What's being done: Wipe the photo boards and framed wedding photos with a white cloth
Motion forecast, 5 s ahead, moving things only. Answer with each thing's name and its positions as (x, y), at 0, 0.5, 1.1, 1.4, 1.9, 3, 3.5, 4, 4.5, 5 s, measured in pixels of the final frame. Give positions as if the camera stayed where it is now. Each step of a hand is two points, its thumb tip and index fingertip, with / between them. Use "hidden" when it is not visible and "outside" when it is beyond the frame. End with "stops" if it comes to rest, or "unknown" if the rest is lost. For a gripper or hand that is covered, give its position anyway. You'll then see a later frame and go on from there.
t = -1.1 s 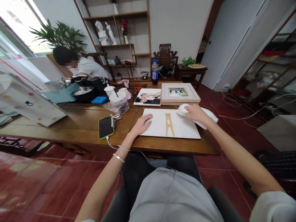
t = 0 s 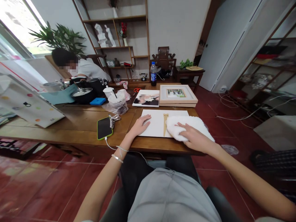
white cloth: (188, 128) (178, 111) (179, 135) (173, 120) (170, 119) (165, 121) (164, 124) (157, 111) (175, 111) (178, 112)
right hand: (188, 140)/(178, 138) (171, 117)/(168, 116) (179, 149)/(170, 149) (169, 125)/(162, 124) (164, 129)/(157, 127) (157, 129)/(153, 128) (172, 132)/(170, 136) (154, 111)/(152, 114) (171, 110)/(170, 112) unknown

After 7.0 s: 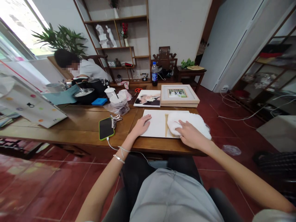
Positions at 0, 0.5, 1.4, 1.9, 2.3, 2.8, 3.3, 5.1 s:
white cloth: (187, 125) (185, 125) (175, 132) (171, 114) (168, 126) (169, 122) (165, 122) (191, 116)
right hand: (182, 135)/(175, 131) (180, 129)/(175, 128) (174, 146)/(165, 144) (161, 114)/(160, 114) (164, 138)/(157, 135) (167, 128)/(160, 127) (160, 133)/(156, 133) (187, 114)/(184, 115)

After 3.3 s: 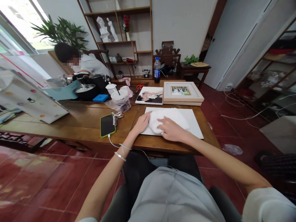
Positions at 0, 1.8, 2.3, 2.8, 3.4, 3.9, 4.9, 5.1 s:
white cloth: (168, 120) (195, 115) (191, 114) (197, 131) (185, 113) (188, 128) (179, 132) (177, 129)
left hand: (150, 115)/(153, 113) (153, 120)/(156, 117) stops
right hand: (163, 132)/(159, 132) (190, 112)/(188, 114) (187, 117)/(184, 117) (199, 144)/(189, 146) (173, 119)/(171, 116) (184, 141)/(178, 142) (176, 146)/(167, 144) (175, 141)/(166, 139)

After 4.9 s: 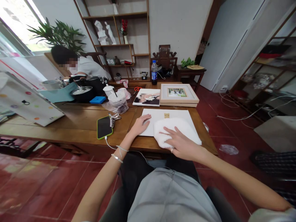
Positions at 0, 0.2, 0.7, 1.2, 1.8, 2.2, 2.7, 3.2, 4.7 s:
white cloth: (175, 133) (173, 130) (170, 113) (171, 135) (167, 114) (164, 131) (169, 114) (162, 112) (182, 126)
left hand: (150, 121)/(152, 118) (150, 121)/(152, 118) (150, 121)/(152, 118) (150, 121)/(153, 118) (148, 117)/(152, 117) (150, 119)/(153, 116) (150, 122)/(154, 119) (149, 122)/(153, 119) (143, 121)/(143, 117)
right hand: (172, 146)/(163, 145) (171, 141)/(163, 140) (160, 118)/(156, 116) (166, 150)/(159, 150) (158, 120)/(154, 118) (165, 144)/(159, 147) (162, 112)/(160, 113) (154, 110)/(154, 112) (182, 133)/(175, 133)

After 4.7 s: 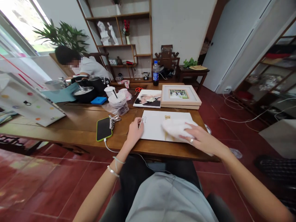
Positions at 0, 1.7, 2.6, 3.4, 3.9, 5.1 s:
white cloth: (183, 129) hidden (207, 124) (195, 134) stops
large dark wedding photo board with white back: (167, 126) (191, 91) (146, 131) (142, 129) (139, 128) (144, 98)
small white couple photo board: (148, 99) (148, 99) (148, 99) (148, 99) (148, 97) (146, 81)
left hand: (143, 123)/(143, 119) (151, 135)/(148, 129) (134, 152)/(135, 148) unknown

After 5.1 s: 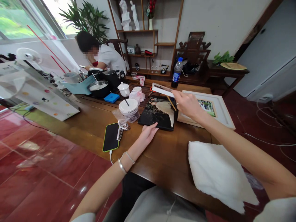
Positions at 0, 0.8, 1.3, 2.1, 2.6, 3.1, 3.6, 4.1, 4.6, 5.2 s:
small white couple photo board: (164, 91) (162, 101) stops
wood-framed garden wedding photo: (204, 108) (204, 108) (204, 108) (204, 108) (204, 108) (204, 107) (207, 106) (239, 106) (201, 148) (174, 157)
left hand: (157, 124)/(152, 123) (161, 114)/(156, 115) (160, 114)/(157, 113) (159, 110)/(159, 110) (158, 111)/(160, 115) (183, 109)/(177, 111) (188, 105)/(184, 108) (196, 106)/(189, 108) (164, 151)/(162, 139) (147, 166)/(146, 154)
right hand: (178, 99)/(172, 94) (162, 109)/(157, 104) (162, 112)/(159, 106) (180, 106)/(176, 102) (231, 117)/(236, 110) (223, 119)/(223, 121) (227, 118)/(226, 121) (277, 136)/(282, 130) (263, 210)/(259, 193) (212, 184)/(203, 170)

